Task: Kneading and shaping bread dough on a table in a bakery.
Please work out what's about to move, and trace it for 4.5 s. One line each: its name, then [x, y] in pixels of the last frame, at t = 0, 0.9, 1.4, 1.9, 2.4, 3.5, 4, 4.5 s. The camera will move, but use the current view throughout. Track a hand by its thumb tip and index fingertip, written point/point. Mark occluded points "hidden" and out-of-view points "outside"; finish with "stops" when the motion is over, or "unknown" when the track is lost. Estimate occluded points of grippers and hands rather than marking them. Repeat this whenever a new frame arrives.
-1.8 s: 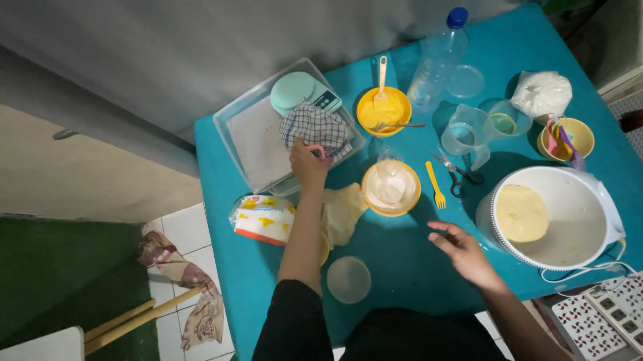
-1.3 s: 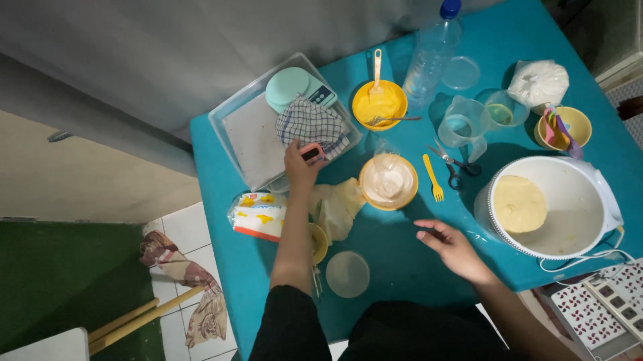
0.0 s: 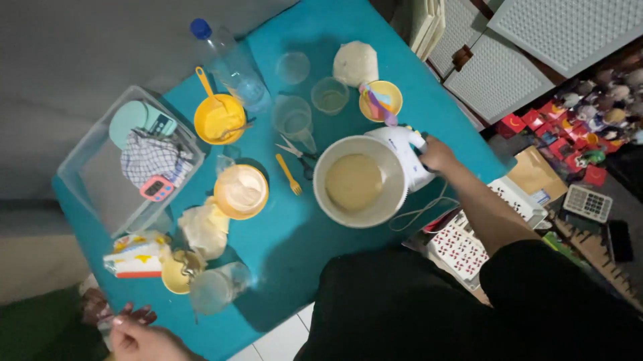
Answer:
white electric hand mixer: [407, 152] [570, 211] [526, 215] stops
left hand: [119, 319]/[134, 308] [234, 217]/[245, 219] [256, 222]/[261, 222] [271, 215]/[273, 215] [240, 229]/[242, 230] [289, 259]/[291, 256] [472, 260]/[470, 257] [514, 250]/[518, 224]
right hand: [419, 158]/[427, 137] [614, 208]/[625, 194] [564, 224]/[565, 206] [525, 211]/[525, 216] [493, 208]/[495, 214] [499, 208]/[506, 213] [535, 223]/[534, 230] [531, 227]/[531, 236]

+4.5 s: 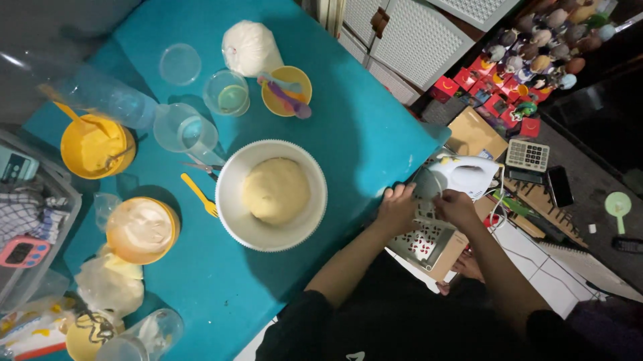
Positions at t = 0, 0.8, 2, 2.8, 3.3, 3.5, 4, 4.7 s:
clear plastic jar with lid: [143, 340] [143, 340] [143, 340] [137, 351] [132, 325] [134, 331] stops
large clear plastic bin: [22, 216] [22, 216] [22, 216] [22, 216] [22, 216] [22, 216] [22, 216] outside
left hand: [417, 227]/[417, 201] [405, 217]/[404, 200] outside [128, 352]/[134, 355] [120, 348]/[135, 348] [98, 360]/[117, 350] outside [26, 321]/[25, 323]
right hand: [433, 198]/[435, 205] [458, 194]/[459, 202] [189, 235]/[172, 176] outside [133, 354]/[84, 329] [77, 330]/[56, 309] [73, 262]/[70, 262] [59, 255]/[54, 260]

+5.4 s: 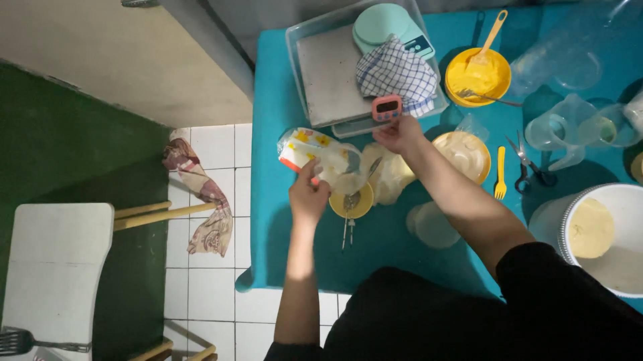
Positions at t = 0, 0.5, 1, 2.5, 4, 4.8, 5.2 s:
large clear plastic bin: [365, 66] [361, 68] [357, 71] [349, 71] stops
small clear round plastic container: [342, 168] [314, 184] [317, 193] outside outside outside outside
small yellow bowl with dough hooks and spoon: [351, 198] [351, 198] [351, 198] [351, 198] [337, 199] [564, 153] [628, 152]
left hand: [323, 183]/[316, 159] [303, 198]/[294, 182] [307, 210]/[297, 192] [637, 175]/[636, 125] [322, 211]/[328, 206] [529, 159]/[534, 152] [593, 161]/[595, 153]
right hand: [394, 120]/[387, 120] [396, 122]/[387, 123] [382, 126]/[373, 126] outside outside outside outside

